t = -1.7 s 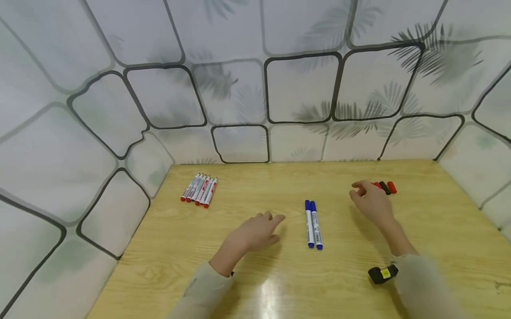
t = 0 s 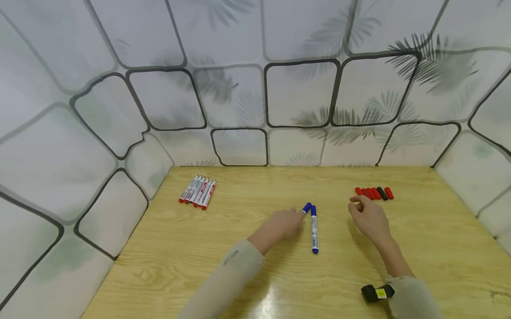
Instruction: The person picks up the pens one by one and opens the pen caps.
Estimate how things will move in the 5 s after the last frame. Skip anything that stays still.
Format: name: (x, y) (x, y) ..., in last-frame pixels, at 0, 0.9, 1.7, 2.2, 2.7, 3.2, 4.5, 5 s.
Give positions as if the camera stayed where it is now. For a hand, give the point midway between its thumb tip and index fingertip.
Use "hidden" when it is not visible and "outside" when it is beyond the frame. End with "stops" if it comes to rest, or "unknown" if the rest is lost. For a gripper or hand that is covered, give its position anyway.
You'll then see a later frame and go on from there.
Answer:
white marker with blue end: (303, 214) (290, 220) (297, 220) (299, 224) (297, 223) (300, 220) (297, 227) (281, 236)
blue marker cap: (307, 207) (302, 210) (310, 219) (307, 225) (303, 224) (307, 221) (309, 227) (298, 233)
left hand: (299, 221) (289, 219) (290, 222) (291, 222) (288, 222) (291, 221) (291, 230) (276, 239)
right hand: (349, 201) (343, 206) (311, 219) (305, 222) (303, 222) (305, 221) (313, 232) (299, 234)

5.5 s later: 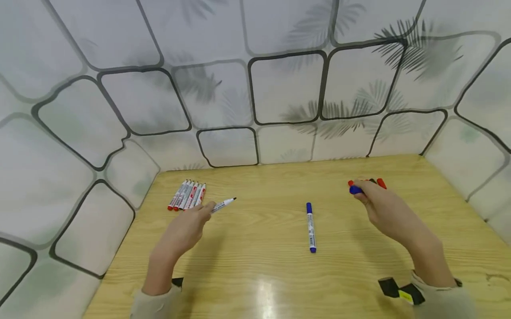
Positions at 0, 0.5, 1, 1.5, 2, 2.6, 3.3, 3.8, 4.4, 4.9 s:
white marker with blue end: (220, 206) (223, 206) (218, 202) (208, 192) (207, 199) (207, 191) (205, 191) (206, 191) (201, 199) (201, 199)
blue marker cap: (355, 190) (365, 189) (364, 191) (360, 193) (354, 197) (350, 201) (348, 201) (348, 202) (360, 194) (356, 188)
left hand: (212, 212) (215, 214) (215, 207) (206, 196) (204, 203) (203, 197) (201, 193) (206, 193) (220, 196) (230, 204)
right hand: (357, 193) (362, 196) (360, 198) (355, 200) (349, 201) (344, 204) (343, 206) (342, 206) (356, 201) (355, 192)

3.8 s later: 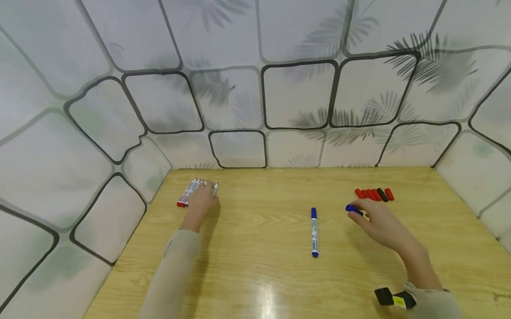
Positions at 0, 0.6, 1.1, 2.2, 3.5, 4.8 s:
blue marker cap: (353, 209) (366, 202) (363, 195) (353, 192) (355, 196) (355, 196)
white marker with blue end: (315, 235) (315, 235) (315, 235) (315, 235) (315, 235) (301, 229)
left hand: (214, 192) (228, 196) (237, 204) (238, 208) (299, 241) (295, 252)
right hand: (346, 213) (361, 208) (361, 200) (354, 195) (327, 207) (328, 215)

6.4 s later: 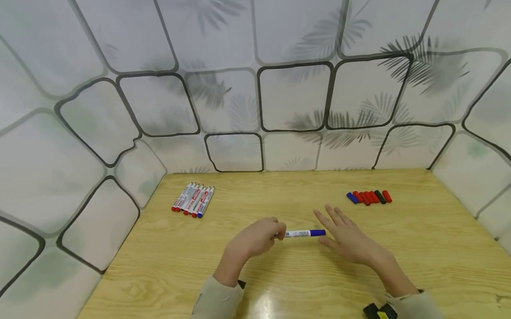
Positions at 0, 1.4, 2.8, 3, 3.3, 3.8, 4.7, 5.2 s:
white marker with blue end: (296, 234) (304, 234) hidden (245, 218) (249, 214) (232, 209) (218, 190) (216, 190)
blue marker cap: (318, 233) (313, 236) hidden hidden (339, 213) stops
left hand: (278, 238) (291, 236) unknown

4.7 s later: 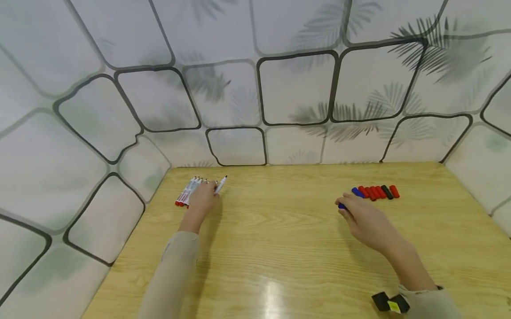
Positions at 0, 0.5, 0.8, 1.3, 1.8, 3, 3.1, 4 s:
blue marker cap: (342, 206) (343, 207) (343, 206) (348, 206) (358, 207) (357, 209) (357, 209) (360, 197)
left hand: (216, 192) (214, 191) (213, 190) (212, 192) (212, 191) (233, 195) (239, 197) unknown
right hand: (337, 209) (337, 209) (338, 209) (342, 207) (348, 207) (348, 208) (349, 208) (356, 201)

